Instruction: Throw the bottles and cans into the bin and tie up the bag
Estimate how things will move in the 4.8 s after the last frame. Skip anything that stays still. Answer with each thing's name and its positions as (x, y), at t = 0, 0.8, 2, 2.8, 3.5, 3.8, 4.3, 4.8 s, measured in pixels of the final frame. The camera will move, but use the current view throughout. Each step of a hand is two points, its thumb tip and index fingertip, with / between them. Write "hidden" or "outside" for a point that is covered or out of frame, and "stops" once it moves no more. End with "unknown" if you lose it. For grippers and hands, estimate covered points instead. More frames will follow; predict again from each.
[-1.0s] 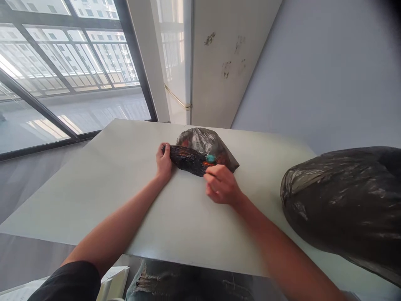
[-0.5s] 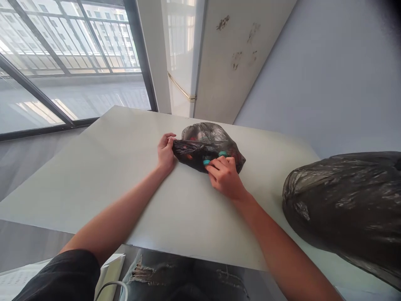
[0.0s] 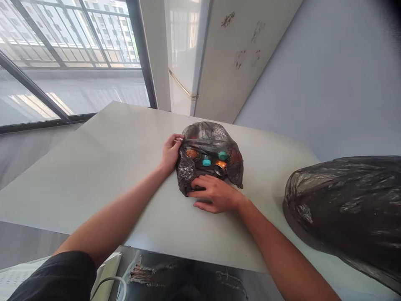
clear water bottle with teal cap: (207, 160) (205, 160) (207, 166) (210, 165) (243, 157) (221, 157) (124, 108) (114, 115)
left hand: (183, 142)/(184, 139) (183, 142)/(182, 143) (183, 141)/(185, 141) (197, 152)/(195, 151) (184, 146)/(191, 137) (202, 164)/(207, 146) (140, 124)/(127, 120) (131, 130)/(111, 124)
right hand: (195, 204)/(189, 197) (206, 168)/(204, 161) (208, 171)/(205, 167) (210, 170)/(208, 160) (287, 154)/(274, 158) (255, 154)/(250, 154) (212, 175)/(212, 177) (213, 168)/(206, 159)

